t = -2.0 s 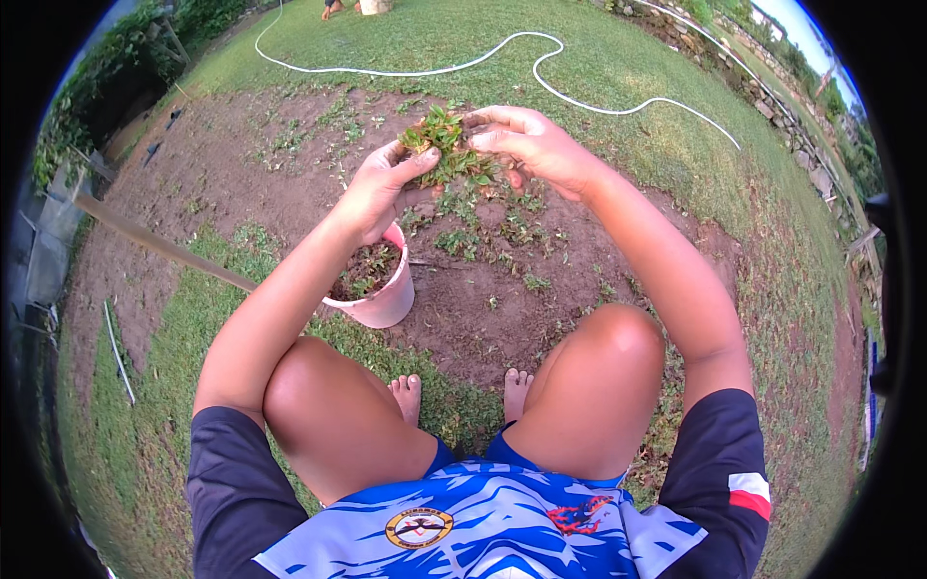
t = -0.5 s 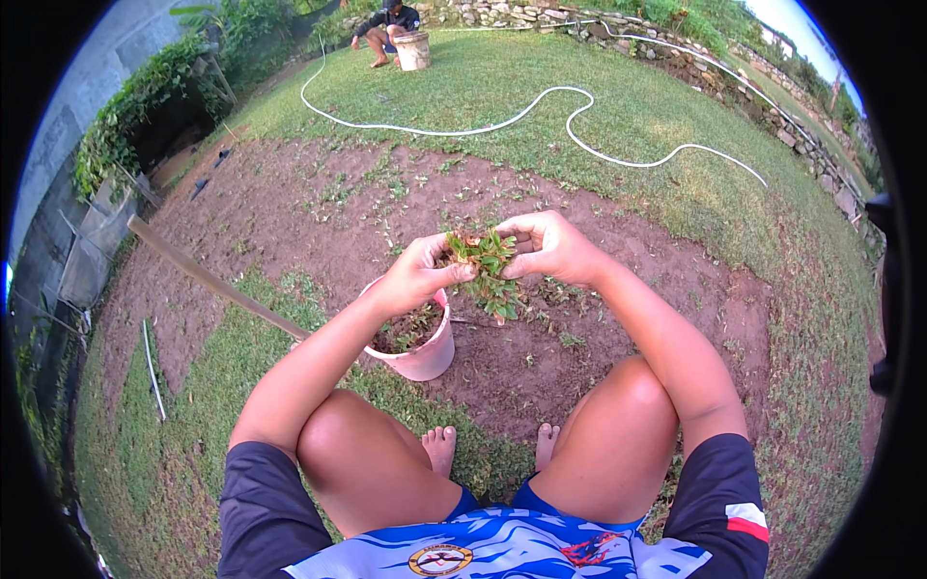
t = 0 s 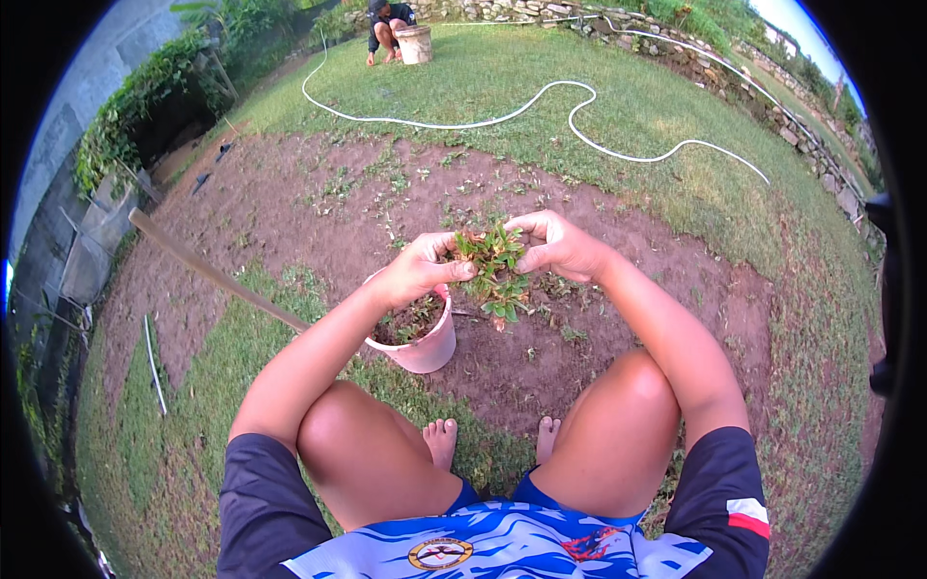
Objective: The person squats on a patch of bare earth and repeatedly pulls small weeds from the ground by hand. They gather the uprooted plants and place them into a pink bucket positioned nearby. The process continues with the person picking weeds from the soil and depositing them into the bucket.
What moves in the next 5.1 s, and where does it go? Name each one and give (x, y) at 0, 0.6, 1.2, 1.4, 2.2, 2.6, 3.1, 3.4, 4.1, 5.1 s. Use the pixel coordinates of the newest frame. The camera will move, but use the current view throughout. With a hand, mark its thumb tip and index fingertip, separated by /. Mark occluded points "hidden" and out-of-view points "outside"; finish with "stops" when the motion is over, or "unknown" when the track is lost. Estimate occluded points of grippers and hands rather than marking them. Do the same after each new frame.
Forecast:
leafy weed clump with soil: (490, 261) (488, 255) (451, 271) (458, 281) (464, 272) (454, 280) (456, 273) (398, 272) (363, 267) (377, 242)
left hand: (474, 265)/(485, 245) (467, 270)/(484, 249) (438, 260)/(459, 244) (470, 242)/(478, 255) (473, 239)/(479, 232) (471, 235)/(474, 234) (456, 234)/(464, 229) (396, 235)/(397, 234) (361, 240)/(386, 259) (379, 250)/(377, 239)
right hand: (512, 267)/(490, 237) (505, 265)/(482, 238) (512, 244)/(497, 218) (502, 250)/(482, 219) (496, 271)/(489, 224) (478, 259)/(493, 222) (488, 239)/(481, 228) (428, 244)/(426, 243) (392, 254)/(384, 235) (390, 250)/(390, 233)

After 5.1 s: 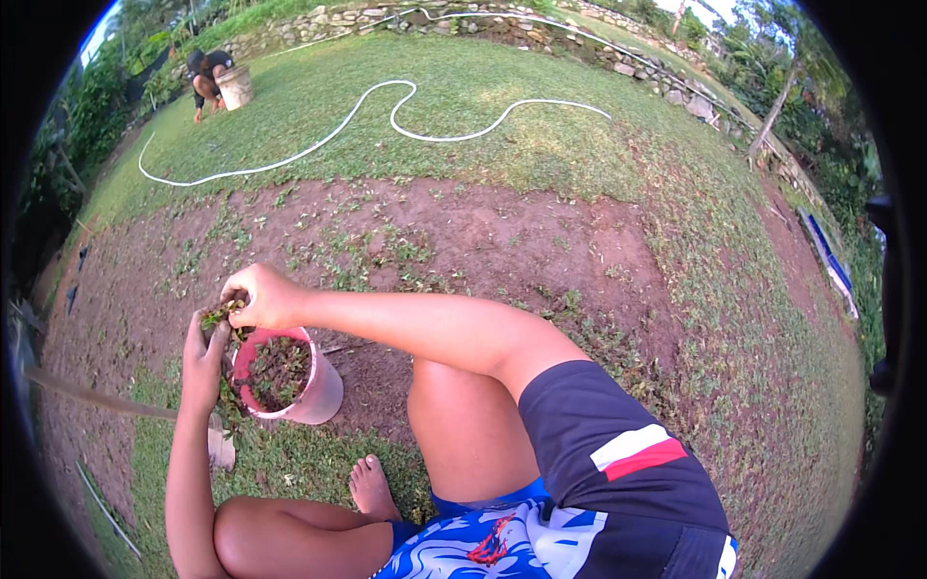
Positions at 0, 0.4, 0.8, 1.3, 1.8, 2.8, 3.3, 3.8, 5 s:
leafy weed clump with soil: (220, 318) (225, 305) (235, 312) (246, 332) (227, 328) (232, 321) (246, 327) (250, 351) (259, 360)
left hand: (224, 327)/(220, 315) (229, 326)/(222, 304) (235, 330)/(238, 312) (241, 340)/(248, 342) (224, 341)/(232, 329) (238, 336)/(234, 315) (252, 337)/(246, 326) (246, 355)/(240, 339) (267, 296)/(278, 301)
right hand: (233, 323)/(229, 305) (235, 319)/(230, 299) (241, 324)/(236, 310) (269, 329)/(270, 318) (251, 339)/(240, 324) (245, 332)/(237, 325) (250, 327)/(253, 311) (279, 339)/(268, 319) (597, 337)/(588, 330)

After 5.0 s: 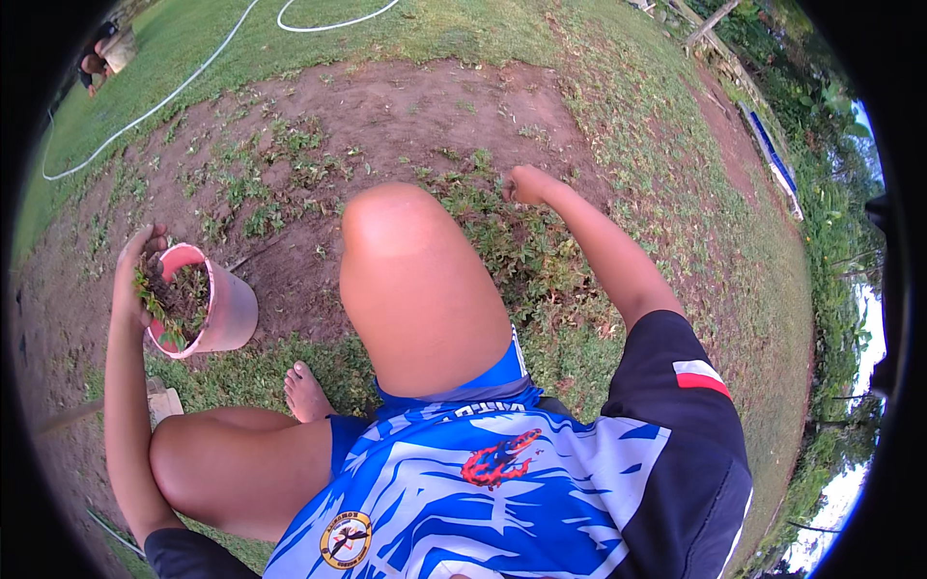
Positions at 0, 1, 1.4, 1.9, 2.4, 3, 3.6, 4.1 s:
leafy weed clump with soil: (154, 297) (152, 204) (161, 191) (139, 188) (147, 209) (143, 206) (74, 241) (184, 155)
left hand: (145, 226)/(159, 227) (140, 213)/(141, 197) (159, 211)/(150, 189) (127, 203)/(121, 183) (143, 206)/(151, 199) (139, 194)/(148, 191) (69, 240)/(73, 235) (153, 221)/(148, 218)
right hand: (511, 192)/(501, 186) (166, 177)/(156, 177) (175, 192)/(164, 179) (176, 175)/(175, 177) (163, 195)/(159, 177) (170, 185)/(162, 174) (154, 235)/(147, 212) (179, 163)/(177, 137)

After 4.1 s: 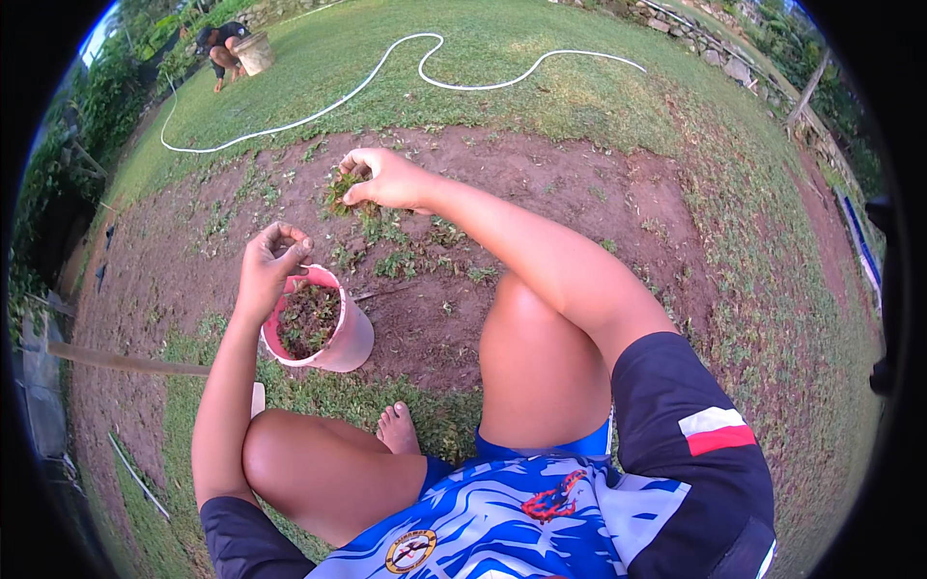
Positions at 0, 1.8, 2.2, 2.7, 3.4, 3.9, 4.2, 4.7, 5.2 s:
soil clod with green weeds: hidden (420, 228) (420, 228) (420, 228) (424, 257) (395, 239) (349, 189) (336, 245) (293, 220)
left hand: (307, 243)/(301, 238) (337, 352)/(330, 347) (339, 332)/(327, 332) (322, 328)/(311, 317) (327, 316)/(322, 307) (384, 255)/(370, 243) (329, 185)/(379, 198) (330, 218)/(355, 206) (297, 223)/(303, 205)
right hand: (343, 199)/(341, 172) (489, 272)/(489, 266) (444, 233)/(443, 215) (427, 241)/(416, 214) (442, 254)/(424, 245) (413, 171)/(382, 137) (348, 210)/(330, 173) (359, 240)/(341, 223) (384, 243)/(381, 229)

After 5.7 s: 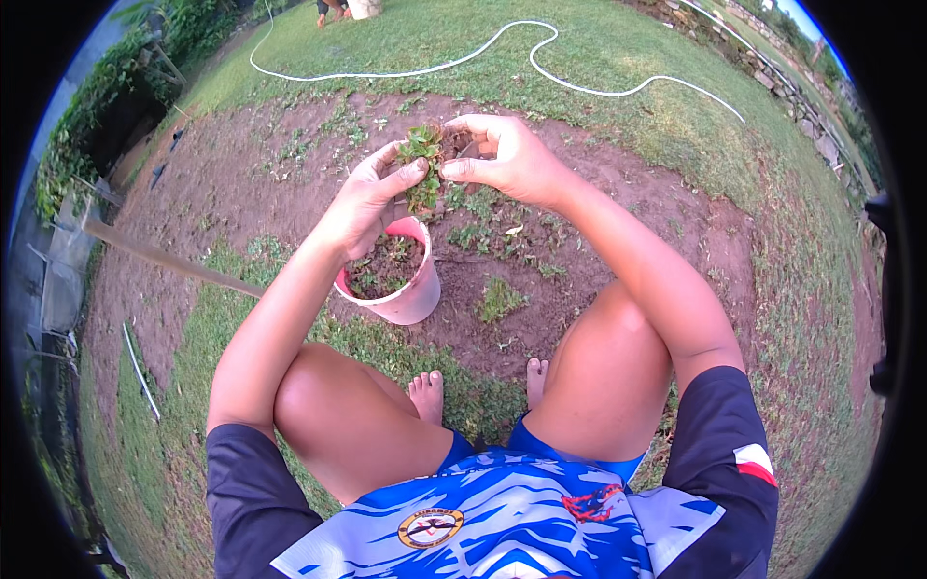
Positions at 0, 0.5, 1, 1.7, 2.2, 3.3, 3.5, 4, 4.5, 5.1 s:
soil clod with green weeds: (435, 159) (443, 178) (390, 162) (423, 162) (405, 171) (370, 183) (385, 185) (390, 185) (380, 186) (423, 151)
left hand: (418, 164)/(419, 143) (427, 176)/(444, 151) (390, 146)/(386, 144) (420, 161)/(421, 144) (405, 157)/(406, 149) (364, 194)/(360, 161) (380, 197)/(377, 177) (386, 200)/(377, 183) (373, 194)/(375, 180) (402, 162)/(405, 156)
right hand: (448, 166)/(434, 140) (466, 173)/(451, 162) (402, 172)/(400, 144) (420, 181)/(419, 168) (420, 173)/(422, 157) (373, 189)/(370, 168) (389, 186)/(383, 173) (393, 195)/(385, 176) (382, 196)/(376, 179) (416, 162)/(417, 142)

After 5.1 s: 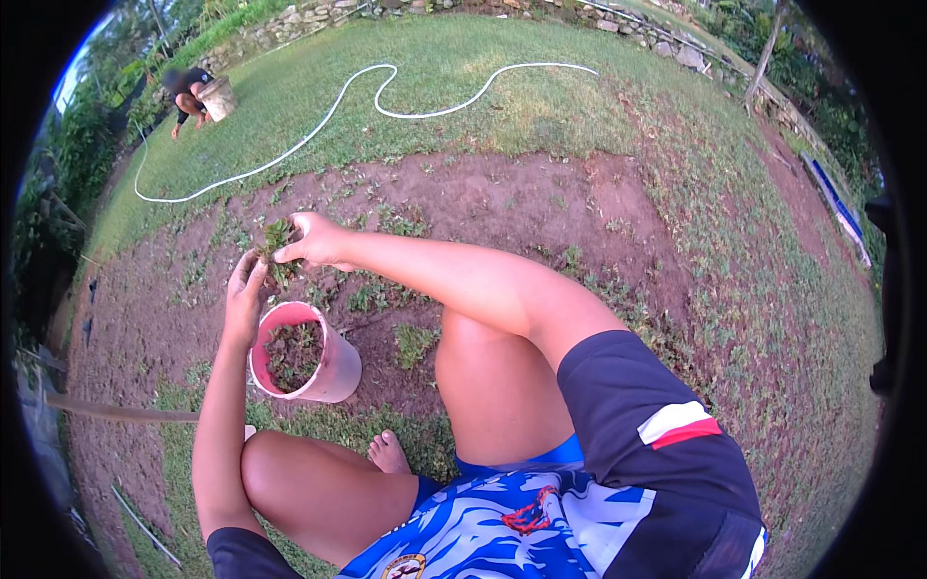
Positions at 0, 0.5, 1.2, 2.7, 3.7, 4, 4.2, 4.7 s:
soil clod with green weeds: (278, 246) (296, 235) (293, 251) (317, 268) (319, 274) (333, 282) hidden hidden
left hand: (265, 263)/(267, 256) (284, 259)/(285, 258) (277, 268)/(282, 262) (308, 301)/(316, 301) (300, 285)/(303, 285) (286, 284)/(289, 306) (283, 288)/(280, 318) (303, 295)/(302, 310)
right hand: (275, 258)/(273, 240) (292, 248)/(285, 235) (293, 276)/(283, 253) (316, 290)/(318, 263) (328, 297)/(316, 267) (344, 294)/(332, 265) (396, 230)/(397, 224) (556, 324)/(568, 308)

